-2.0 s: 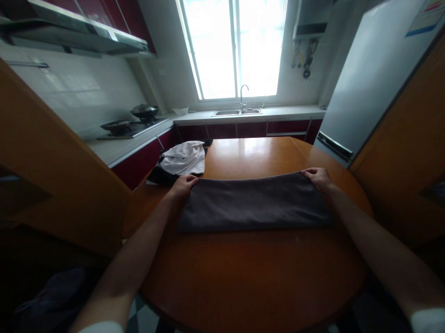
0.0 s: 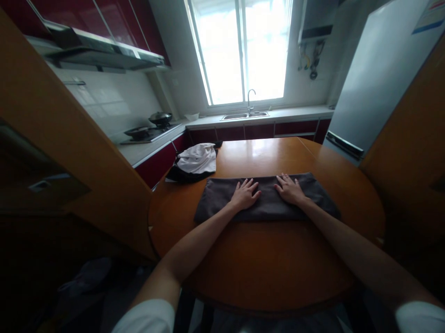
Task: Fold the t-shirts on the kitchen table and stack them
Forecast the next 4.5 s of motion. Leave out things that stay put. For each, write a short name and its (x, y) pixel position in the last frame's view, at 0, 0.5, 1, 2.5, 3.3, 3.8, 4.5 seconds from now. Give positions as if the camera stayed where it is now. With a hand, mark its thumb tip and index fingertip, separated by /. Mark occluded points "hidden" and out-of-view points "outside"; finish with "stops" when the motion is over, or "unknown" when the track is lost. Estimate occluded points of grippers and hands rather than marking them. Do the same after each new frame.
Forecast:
dark gray t-shirt: (266, 198) (263, 198) (262, 198) (258, 198) (263, 197) (263, 197) (255, 199)
left hand: (261, 192)/(259, 183) (233, 179)/(229, 174) (240, 179)/(236, 172) (227, 179)/(223, 175) (261, 197)/(259, 187) (260, 197)/(259, 187) (263, 189)/(263, 173)
right hand: (275, 185)/(277, 178) (276, 184)/(277, 178) (283, 179)/(286, 172) (291, 177)/(299, 170) (310, 182)/(316, 186) (314, 182)/(314, 185) (270, 184)/(271, 176)

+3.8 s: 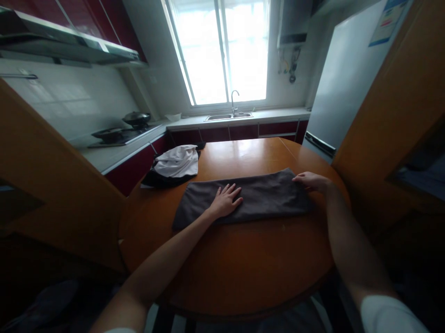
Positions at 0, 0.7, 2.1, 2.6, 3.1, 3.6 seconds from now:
dark gray t-shirt: (245, 198) (236, 202) (210, 202) stops
left hand: (242, 198)/(241, 188) (244, 191)/(243, 175) (194, 192)/(198, 178) (189, 197)/(193, 182) (187, 200)/(194, 184) (186, 202)/(192, 185)
right hand: (292, 180)/(293, 183) (250, 185)/(251, 178) (240, 221)/(225, 206) (241, 220)/(224, 210) (242, 220)/(224, 210) (238, 222)/(223, 213)

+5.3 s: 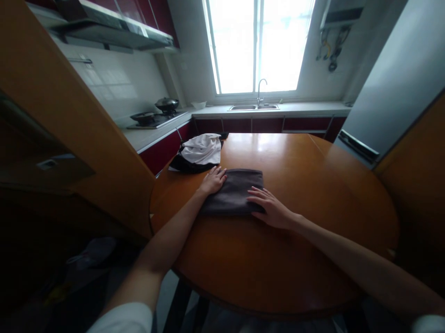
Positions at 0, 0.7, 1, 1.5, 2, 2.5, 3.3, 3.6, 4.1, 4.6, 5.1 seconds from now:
dark gray t-shirt: (234, 192) (235, 191) (236, 193) (235, 193) (232, 193) (234, 192) (233, 192) (237, 190) (273, 179) (321, 162) (330, 157)
left hand: (226, 176)/(226, 170) (226, 176)/(225, 170) (226, 176)/(225, 170) (219, 172)/(220, 165) (221, 177)/(221, 170) (214, 171)/(212, 162) (212, 188)/(206, 189) (214, 187)/(208, 188) (248, 179)/(239, 181) (301, 162)/(294, 163) (311, 156)/(305, 158)
right hand: (254, 214)/(246, 201) (266, 208)/(249, 191) (266, 221)/(245, 205) (260, 178)/(258, 168) (247, 179)/(250, 168) (262, 181)/(259, 177) (261, 192)/(262, 191) (263, 191)/(261, 188) (294, 179)/(292, 176) (344, 163)/(343, 161) (353, 155)/(355, 155)

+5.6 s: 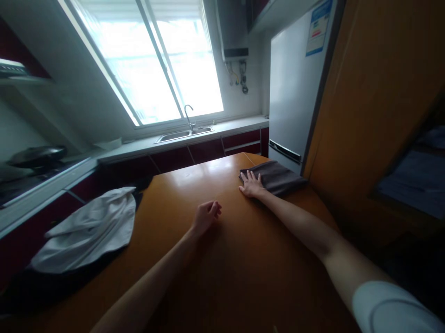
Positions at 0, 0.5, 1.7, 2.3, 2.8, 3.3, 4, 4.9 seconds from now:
white t-shirt: (92, 228) (92, 228) (92, 228) (92, 228) (92, 228) (93, 224) (116, 224) (116, 221)
left hand: (221, 200)/(221, 210) (186, 239)/(190, 250) (190, 243)/(193, 250) (182, 239)/(186, 236) (135, 245)/(138, 243) (138, 236)/(134, 223) (175, 243)/(183, 233) (177, 242)/(183, 235)
right hand: (239, 186)/(242, 173) (247, 182)/(246, 172) (215, 229)/(220, 214) (217, 228)/(222, 214) (216, 228)/(221, 213) (215, 227)/(221, 213) (234, 201)/(236, 191) (263, 188)/(263, 177)

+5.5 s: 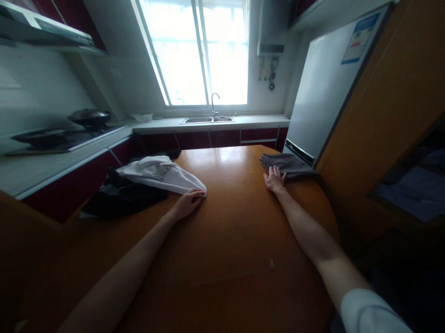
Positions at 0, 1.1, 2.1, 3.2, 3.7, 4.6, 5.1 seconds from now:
white t-shirt: (161, 175) (171, 183) (200, 182) (214, 180) (213, 180) (214, 186) (222, 190)
left hand: (202, 198)/(206, 195) (207, 203)/(212, 195) (194, 194)/(198, 187) (197, 197)/(196, 191) (197, 197)/(202, 196) (191, 194)/(194, 195) (200, 193)/(204, 191)
right hand: (265, 174)/(271, 167) (244, 190)/(241, 184) (248, 181)/(246, 174) (232, 191)/(229, 185) (223, 202)/(221, 194) (237, 185)/(236, 184) (234, 184)/(232, 183)

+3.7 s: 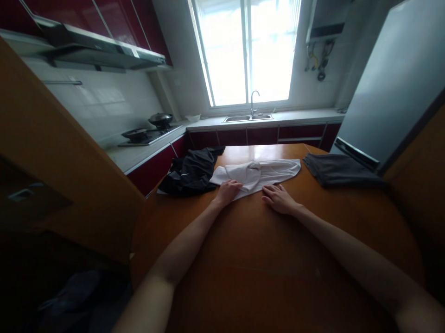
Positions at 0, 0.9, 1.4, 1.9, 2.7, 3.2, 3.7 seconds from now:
white t-shirt: (254, 175) (257, 180) (264, 186) (271, 186) (266, 190) (261, 178) (245, 166)
left hand: (238, 189)/(243, 188) (234, 184)/(236, 187) (242, 185)/(246, 183) (242, 184)/(244, 173) (236, 187)/(240, 187) (216, 175)/(217, 174) (225, 182)/(228, 180)
right hand: (263, 197)/(260, 189) (279, 182)/(277, 181) (276, 180)/(273, 180) (254, 208)/(247, 207) (283, 191)/(282, 193) (281, 150)/(282, 151) (256, 160)/(253, 158)

